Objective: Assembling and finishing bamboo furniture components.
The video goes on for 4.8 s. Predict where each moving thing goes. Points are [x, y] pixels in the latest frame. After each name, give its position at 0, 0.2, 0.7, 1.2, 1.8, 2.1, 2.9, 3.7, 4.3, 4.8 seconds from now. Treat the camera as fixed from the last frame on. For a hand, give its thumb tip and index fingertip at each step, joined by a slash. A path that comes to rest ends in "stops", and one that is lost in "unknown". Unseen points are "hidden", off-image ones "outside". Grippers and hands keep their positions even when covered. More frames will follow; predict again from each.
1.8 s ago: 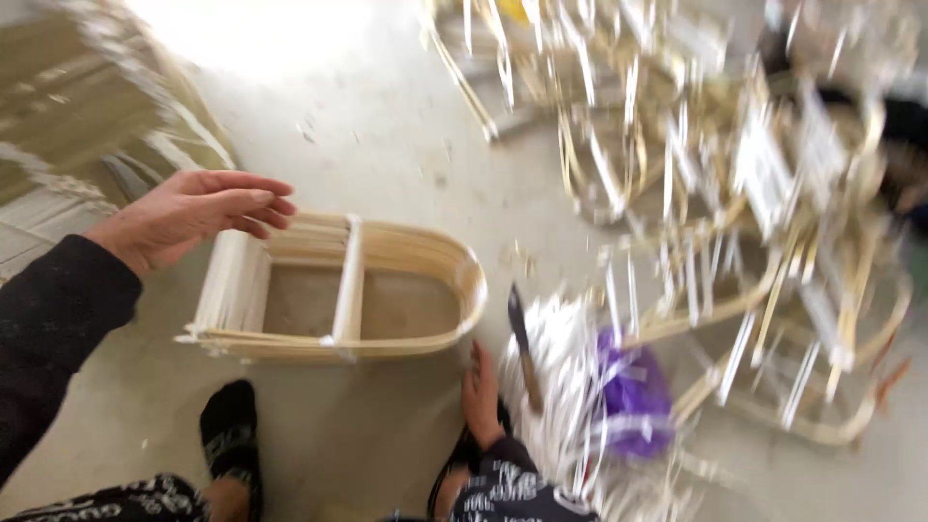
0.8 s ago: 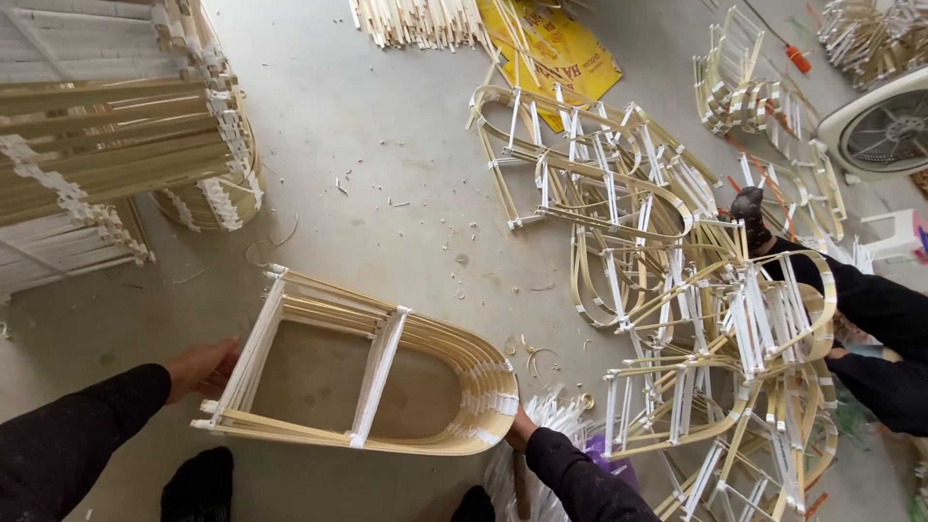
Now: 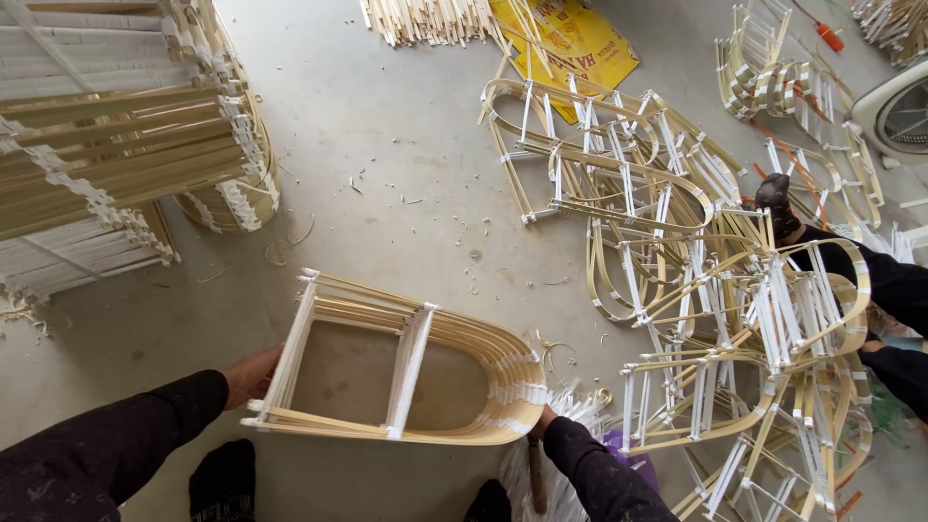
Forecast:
stack of U-shaped bamboo frames: [402, 365] [420, 357] [421, 359] [424, 352] [434, 355] stops
white plastic tying strip: hidden hidden hidden hidden hidden hidden hidden [610, 422] [680, 354] [454, 322]
left hand: [289, 337]/[295, 358] [307, 334]/[315, 368] [311, 332]/[315, 363] [312, 331]/[317, 360] [270, 346]/[269, 357] [265, 351]/[262, 357] [245, 359]/[245, 361] [210, 391]/[213, 392] [222, 361]/[226, 362] [423, 351]/[437, 311]
right hand: [517, 392]/[501, 393] [529, 384]/[515, 380] [533, 386]/[517, 384] [531, 382]/[521, 379] [544, 424]/[548, 434] [551, 458]/[567, 473] [585, 446]/[597, 468] [603, 416]/[601, 416] [674, 358]/[668, 365] [482, 326]/[470, 323]

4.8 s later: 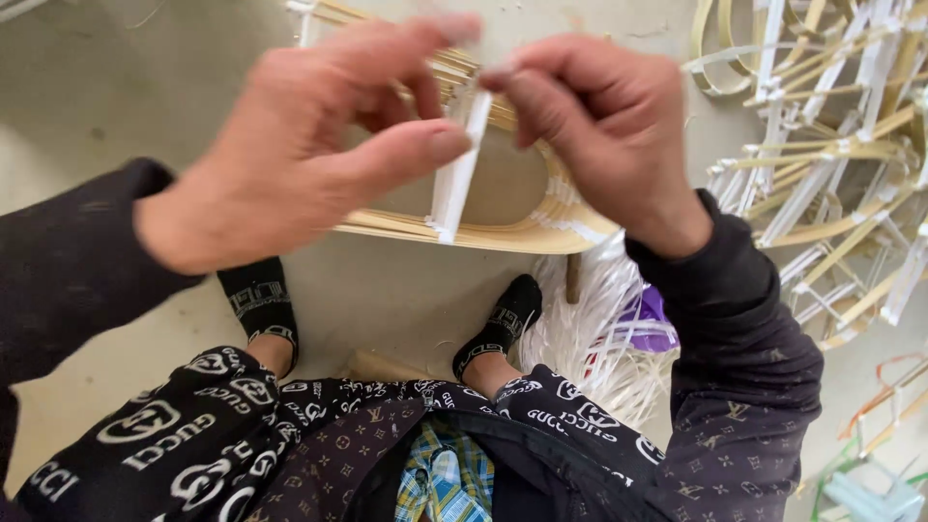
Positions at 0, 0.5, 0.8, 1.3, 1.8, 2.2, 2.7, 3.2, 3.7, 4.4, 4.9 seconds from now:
stack of U-shaped bamboo frames: [457, 145] [457, 145] [457, 145] [446, 149] [434, 143] [456, 138] [453, 163] [455, 171] [451, 184] [420, 197] [420, 197]
white plastic tying strip: [481, 73] [458, 25] [714, 60] [482, 138] hidden hidden hidden [326, 140] [291, 138] [300, 163] [305, 189]
right hand: [534, 82]/[512, 76] [589, 46]/[568, 90] outside/[684, 14] [404, 142]/[407, 147] [352, 139]/[373, 150] [374, 168]/[381, 164] [371, 170]/[365, 163] [366, 167]/[361, 159] [367, 178]/[363, 168] [381, 185]/[391, 176] [328, 193]/[336, 182]

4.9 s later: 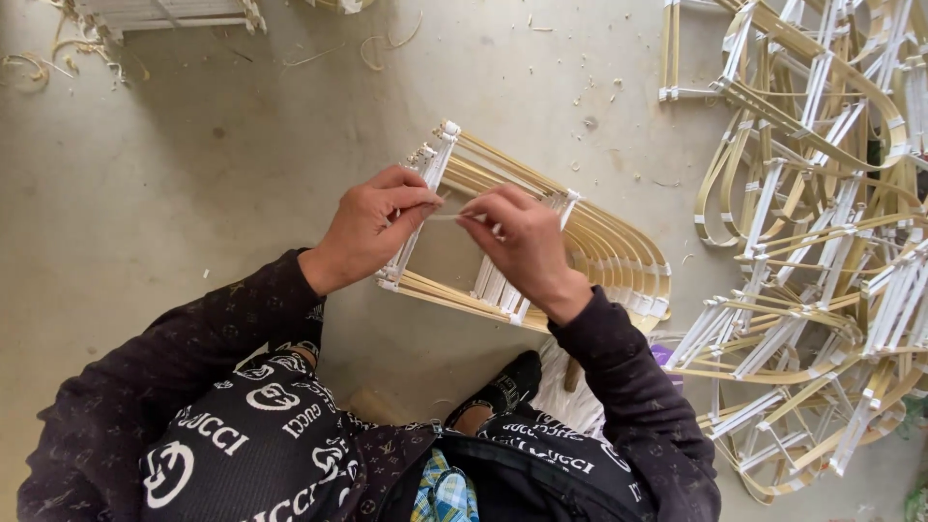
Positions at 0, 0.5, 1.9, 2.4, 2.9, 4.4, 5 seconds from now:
white plastic tying strip: [447, 216] [434, 222] [450, 224] [457, 227] [448, 226] [458, 246] [453, 220]
left hand: [427, 211]/[438, 200] [429, 233]/[437, 228] [441, 236]/[451, 230] [424, 248]/[454, 240] [430, 229]/[449, 203] [450, 243]/[460, 241] [434, 240]/[447, 233]
right hand: [461, 224]/[469, 217] [438, 225]/[439, 214] [448, 239]/[437, 213] [461, 235]/[455, 238] [463, 231]/[454, 230] [449, 237]/[446, 223] [469, 214]/[454, 220]

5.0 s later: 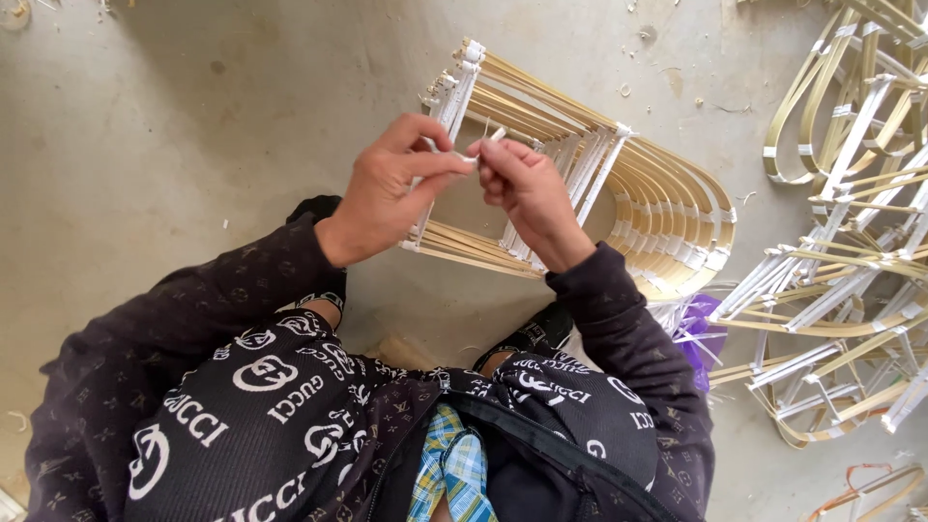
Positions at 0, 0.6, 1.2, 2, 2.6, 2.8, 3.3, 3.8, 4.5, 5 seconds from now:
stack of U-shaped bamboo frames: [577, 177] [577, 177] [577, 177] [566, 175] [566, 178] [568, 175] [571, 178] [571, 178] [563, 189] [568, 193]
white plastic tying strip: [474, 155] [441, 168] [462, 145] [454, 143] [439, 158] [449, 145] [461, 146] [449, 139] [452, 161] [461, 154]
left hand: [451, 181]/[466, 172] [385, 133]/[387, 152] [448, 160]/[448, 168] [396, 233]/[419, 207] [396, 232]/[402, 226] [395, 233]/[401, 225] [415, 203]/[430, 178] [436, 143]/[442, 137] [427, 129]/[423, 150] [431, 130]/[430, 152]
right hand: [493, 147]/[476, 156] [496, 145]/[505, 171] [489, 145]/[469, 141] [450, 150]/[447, 140] [448, 160]/[444, 162] [456, 146]/[453, 147] [460, 150]/[455, 143] [466, 140]/[457, 135] [507, 136]/[508, 164] [518, 135]/[516, 161]

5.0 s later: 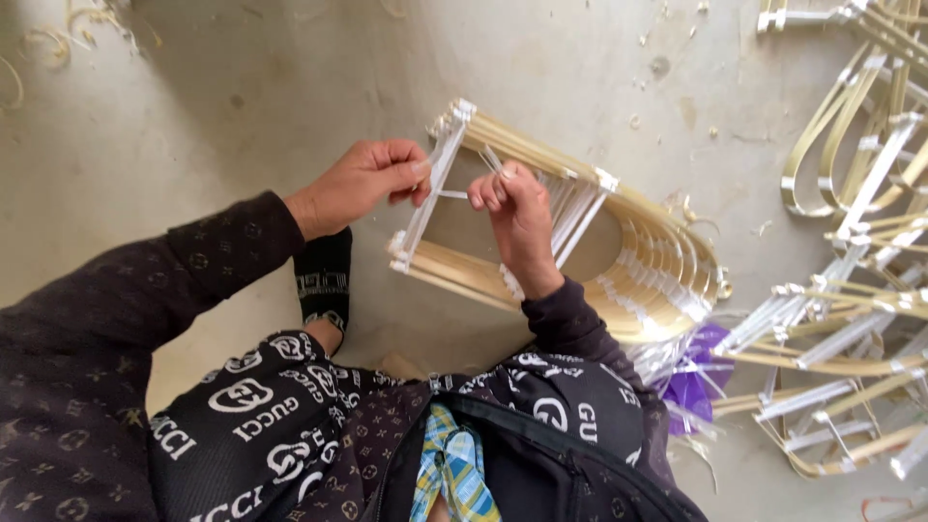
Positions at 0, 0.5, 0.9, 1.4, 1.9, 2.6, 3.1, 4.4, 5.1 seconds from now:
stack of U-shaped bamboo frames: [558, 229] [557, 224] [557, 224] [557, 218] [550, 226] [550, 226] [550, 226] [550, 226] [523, 192]
white plastic tying strip: [452, 193] [458, 205] [429, 197] [426, 197] [430, 204] [401, 239] [369, 230] [419, 191] [710, 277]
left hand: [423, 171]/[423, 191] [454, 190]/[455, 194] [436, 219]/[410, 208] [432, 197]/[415, 204] [424, 189]/[423, 182] [420, 202]/[420, 197] [418, 201]/[412, 196] [415, 205]/[409, 195] [403, 161]/[404, 136]
right hand: [508, 174]/[507, 198] [458, 194]/[457, 173] [444, 197]/[440, 186] [441, 195]/[437, 185] [442, 193]/[437, 184] [444, 203]/[440, 195] [433, 203]/[434, 195] [471, 177]/[490, 172] [536, 237]/[536, 217]

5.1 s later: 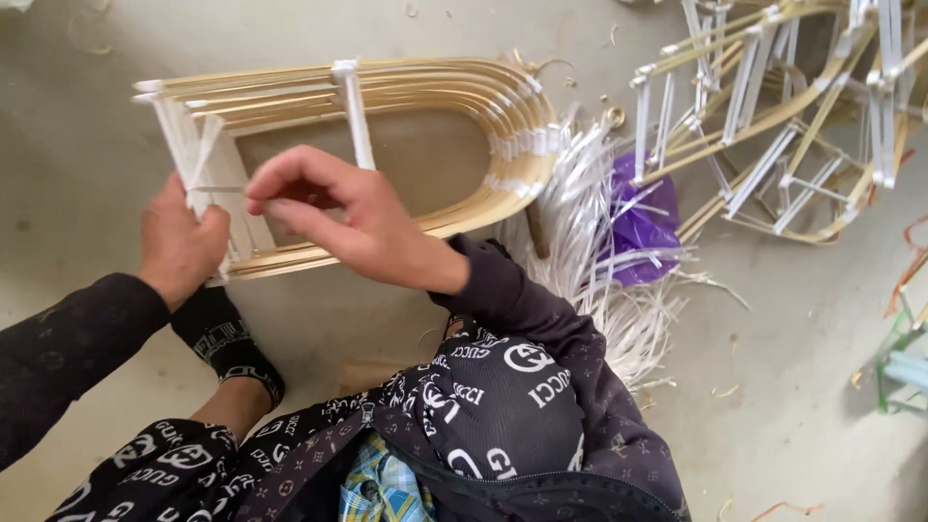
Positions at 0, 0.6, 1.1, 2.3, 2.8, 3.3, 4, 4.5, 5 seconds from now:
stack of U-shaped bamboo frames: [348, 160] [195, 169] [191, 170] [206, 167] [222, 170] [223, 164] [143, 158] [125, 181] [127, 158]
white plastic tying strip: hidden hidden hidden hidden [557, 136] [639, 83] [402, 135] [389, 140] [407, 153]
left hand: [218, 202]/[207, 178] [48, 164]/outside [409, 198]/[398, 184] [393, 212]/[395, 185] [388, 209]/[384, 172] [347, 190]/[361, 172] [315, 187]/[330, 182] [322, 194]/[316, 186] [336, 174]/[334, 164]
right hand: [287, 206]/[268, 188] [509, 135]/[503, 123] [396, 118]/[355, 82] [377, 134]/[350, 93] [539, 136]/[540, 130] [628, 104]/[619, 103] [409, 146]/[403, 147] [401, 147]/[394, 149] [462, 154]/[448, 146]

